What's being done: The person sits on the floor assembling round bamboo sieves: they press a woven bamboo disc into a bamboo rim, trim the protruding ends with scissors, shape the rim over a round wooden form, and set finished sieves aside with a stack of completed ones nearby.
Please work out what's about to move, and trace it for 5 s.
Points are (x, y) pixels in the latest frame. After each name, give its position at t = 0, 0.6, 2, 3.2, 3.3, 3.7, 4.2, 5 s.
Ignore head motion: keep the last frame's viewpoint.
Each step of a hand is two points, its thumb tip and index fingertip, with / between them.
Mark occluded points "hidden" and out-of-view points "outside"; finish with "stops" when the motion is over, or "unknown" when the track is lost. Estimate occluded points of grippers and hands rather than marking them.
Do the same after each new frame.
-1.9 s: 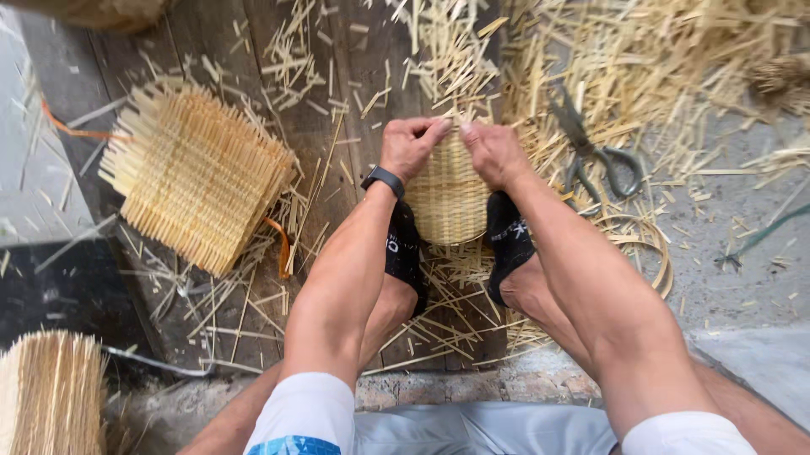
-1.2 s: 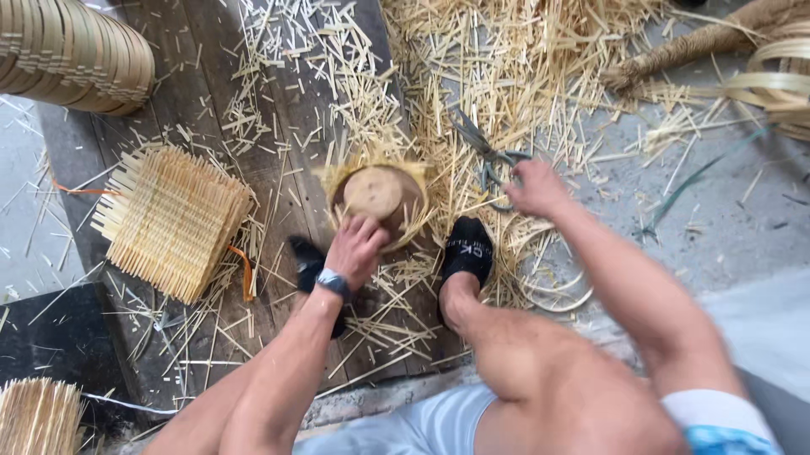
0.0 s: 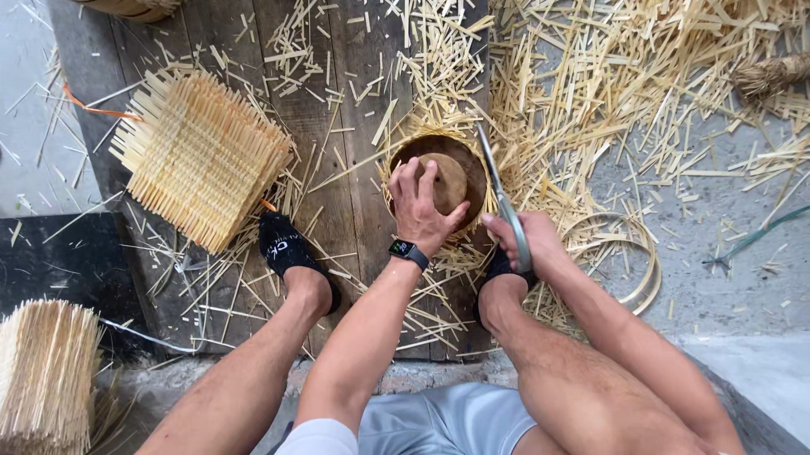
large metal scissors: (504, 205) (528, 198) (514, 161) (515, 164) (519, 164) (522, 165) (515, 160) (501, 158)
round wooden form: (439, 183) (457, 182) (437, 187) stops
round woven bamboo sieve: (438, 185) (456, 183) (437, 188) stops
left hand: (464, 205)/(433, 161) (497, 189)/(421, 156) (462, 221)/(455, 155) (467, 215)/(429, 148) (473, 208)/(419, 151) (463, 219)/(440, 150) (467, 213)/(432, 147) (441, 230)/(458, 164)
right hand: (486, 219)/(501, 243) (530, 220)/(558, 216) (534, 172)/(558, 166) (540, 175)/(559, 171) (542, 170)/(560, 172) (547, 171)/(560, 170) (529, 182)/(559, 161) (522, 178)/(551, 162)

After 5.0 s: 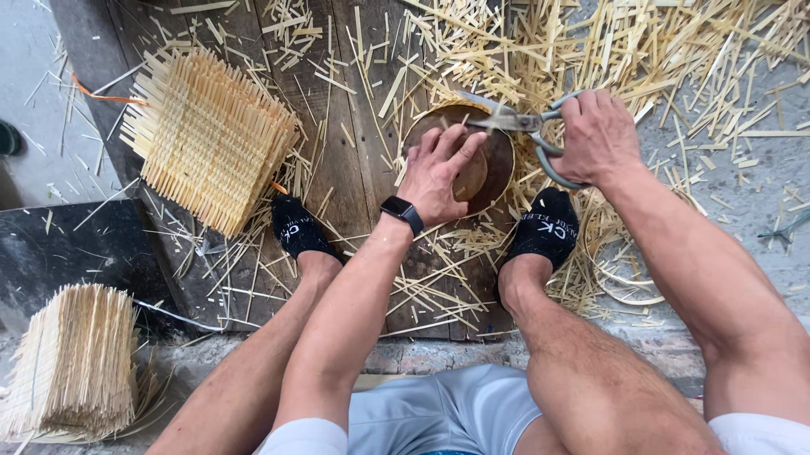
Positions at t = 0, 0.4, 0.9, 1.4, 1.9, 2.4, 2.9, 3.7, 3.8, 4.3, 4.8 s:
large metal scissors: (526, 123) (530, 125) (536, 129) (632, 222) (648, 43) (634, 52) stops
round wooden form: (459, 158) (456, 157) (455, 162) (456, 169) (446, 170) (470, 176) (468, 168) (462, 150) (473, 150) (568, 162) (489, 172)
round woven bamboo sieve: (458, 159) (456, 158) (455, 165) (464, 167) (450, 166) (472, 173) (468, 168) (428, 137) (440, 134) (426, 155) outside
left hand: (459, 205)/(477, 131) (475, 195)/(461, 119) (456, 204)/(480, 135) (459, 210)/(483, 142) (425, 122)/(409, 114) (471, 109)/(455, 121) (422, 161)/(415, 157) (420, 168)/(413, 142) (434, 156)/(425, 127) (424, 146)/(402, 123) (318, 65)/(328, 41)
right hand: (550, 143)/(584, 123) (549, 148)/(581, 123) (563, 145)/(582, 149) (622, 246)/(633, 237) (635, 93)/(651, 84) (515, 161)/(520, 164) (517, 168)/(519, 166) (480, 183)/(521, 118) (465, 188)/(500, 124) (621, 177)/(583, 158) (520, 181)/(514, 171)

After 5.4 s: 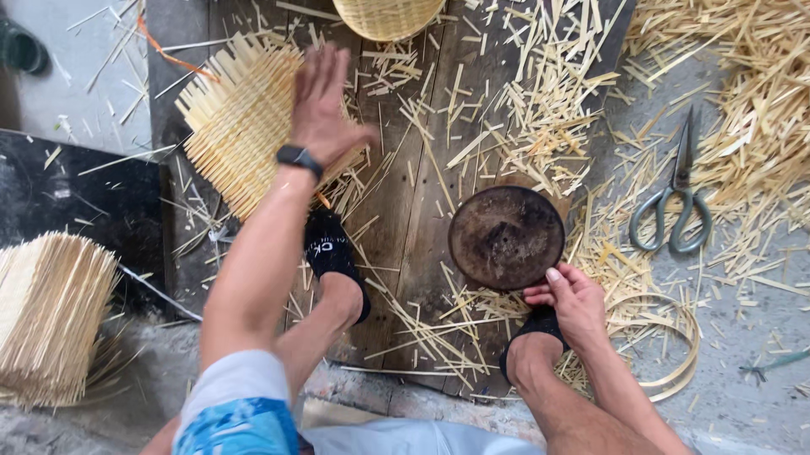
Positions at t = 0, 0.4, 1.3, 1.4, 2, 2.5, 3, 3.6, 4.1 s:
round wooden form: (506, 238) (493, 207) hidden hidden hidden hidden hidden hidden hidden
woven bamboo mat: (259, 124) (272, 118) (488, 200) (502, 218) (501, 233) stops
thin bamboo rim hoop: (644, 345) (644, 345) (644, 345) (644, 345) (644, 345) (627, 349) (700, 336) (732, 324) outside
left hand: (375, 141)/(335, 52) (299, 174)/(279, 143) (461, 250)/(488, 243) (477, 275)/(500, 264) (424, 221)/(417, 204) (365, 185)/(334, 158) (442, 214)/(436, 204) (534, 182)/(561, 188) (594, 278)/(547, 365)
right hand: (549, 269)/(537, 265) (524, 261)/(513, 267) (587, 227)/(557, 221) (547, 223)/(549, 211) (560, 250)/(573, 237) (651, 354)/(679, 354) (763, 345)/(762, 348) (640, 402)/(659, 369) (581, 431)/(588, 425)

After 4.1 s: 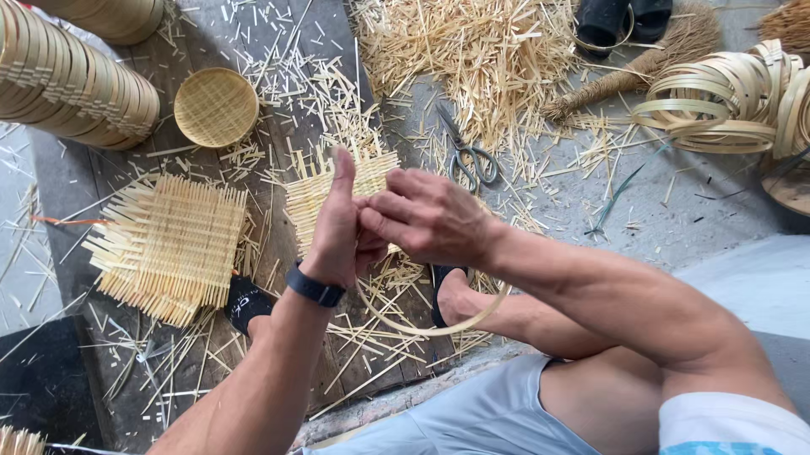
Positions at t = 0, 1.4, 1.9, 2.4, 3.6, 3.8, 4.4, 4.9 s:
woven bamboo mat: (332, 200) (332, 200) (332, 200) (332, 200) (349, 197) (336, 198) (350, 212) (350, 196)
thin bamboo rim hoop: (433, 263) (355, 208) (356, 214) (355, 214) (364, 212) (350, 211) (358, 219) (354, 207)
left hand: (335, 151)/(356, 218) (311, 206)/(306, 196) (318, 229)/(312, 225) (319, 228)/(312, 225) (350, 186)/(353, 181) (350, 184)/(352, 185) (365, 205)/(339, 195) (360, 255)/(365, 242)
right hand: (369, 222)/(360, 208) (405, 188)/(409, 182) (398, 199)/(396, 190) (396, 196)/(396, 191) (355, 271)/(340, 226) (354, 205)/(362, 187) (378, 162)/(384, 165) (473, 188)/(483, 185)

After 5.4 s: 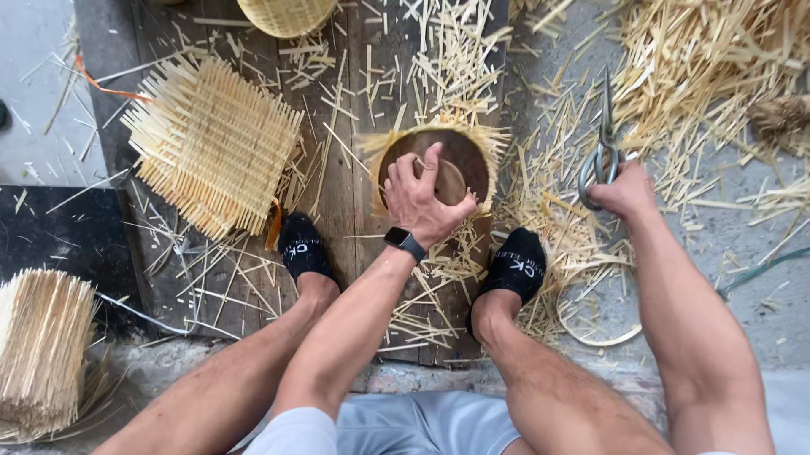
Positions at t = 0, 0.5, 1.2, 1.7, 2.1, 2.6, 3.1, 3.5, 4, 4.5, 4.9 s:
large metal scissors: (605, 143) (517, 224) (527, 188) (526, 176) (534, 176) (527, 176) (524, 176) (515, 172) (515, 171) (527, 176) (524, 171)
round wooden form: (433, 174) (438, 191) (446, 191) (445, 194) (444, 188) (444, 186) (445, 191) (449, 194) (450, 193) (445, 192) (440, 190)
woven bamboo mat: (434, 169) (441, 189) (447, 187) (446, 193) (447, 189) (446, 186) (446, 191) (449, 195) (450, 194) (447, 191) (442, 190)
thin bamboo rim hoop: (433, 177) (438, 192) (446, 193) (445, 195) (444, 190) (443, 188) (445, 192) (447, 195) (449, 194) (444, 193) (440, 192)
left hand: (468, 197)/(436, 146) (467, 221)/(440, 161) (469, 222)/(465, 171) (459, 231)/(477, 186) (471, 212)/(440, 160) (467, 209)/(441, 155) (477, 214)/(447, 157) (465, 229)/(467, 168) (472, 225)/(451, 161) (466, 232)/(468, 171) (450, 233)/(475, 192)
right hand: (595, 194)/(609, 189) (491, 236)/(499, 246) (548, 197)/(565, 198) (539, 191)/(568, 181) (544, 199)/(581, 186) (532, 206)/(570, 176) (536, 197)/(566, 184) (537, 194)/(566, 185) (551, 179)/(565, 183) (547, 185)/(571, 186) (548, 174)/(567, 178)

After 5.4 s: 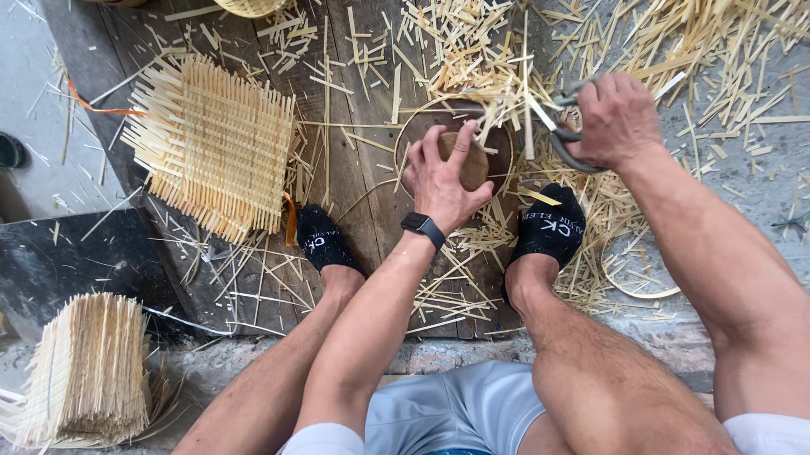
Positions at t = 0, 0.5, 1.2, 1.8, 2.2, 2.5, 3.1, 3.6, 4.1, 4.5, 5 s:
large metal scissors: (549, 111) (632, 69) (637, 59) stops
round wooden form: (456, 157) (460, 161) (467, 170) (464, 164) (464, 151) (458, 152) (588, 134) (531, 158) (498, 179) (511, 172) (459, 131)
woven bamboo mat: (456, 157) (460, 161) (468, 168) (464, 163) (464, 150) (458, 151) (427, 150) (408, 54) outside outside outside
thin bamboo rim hoop: (456, 157) (460, 161) (468, 168) (464, 163) (464, 150) (458, 151) (427, 150) (408, 54) outside outside outside
left hand: (490, 192)/(479, 121) (482, 183)/(467, 114) (462, 106)/(452, 101) (416, 166)/(412, 164) (441, 189)/(443, 186) (424, 181)/(424, 160) (377, 118)/(373, 114) (394, 137)/(407, 117) outside outside (274, 163)/(259, 152)
right hand: (559, 125)/(594, 101) (617, 106)/(637, 108) (512, 148)/(518, 151) (514, 170)/(515, 170) (512, 175)/(513, 177) (512, 159)/(542, 131) (621, 155)/(601, 108) (598, 198)/(553, 150) (564, 187)/(541, 179) (544, 185)/(542, 182) (497, 173)/(497, 187)

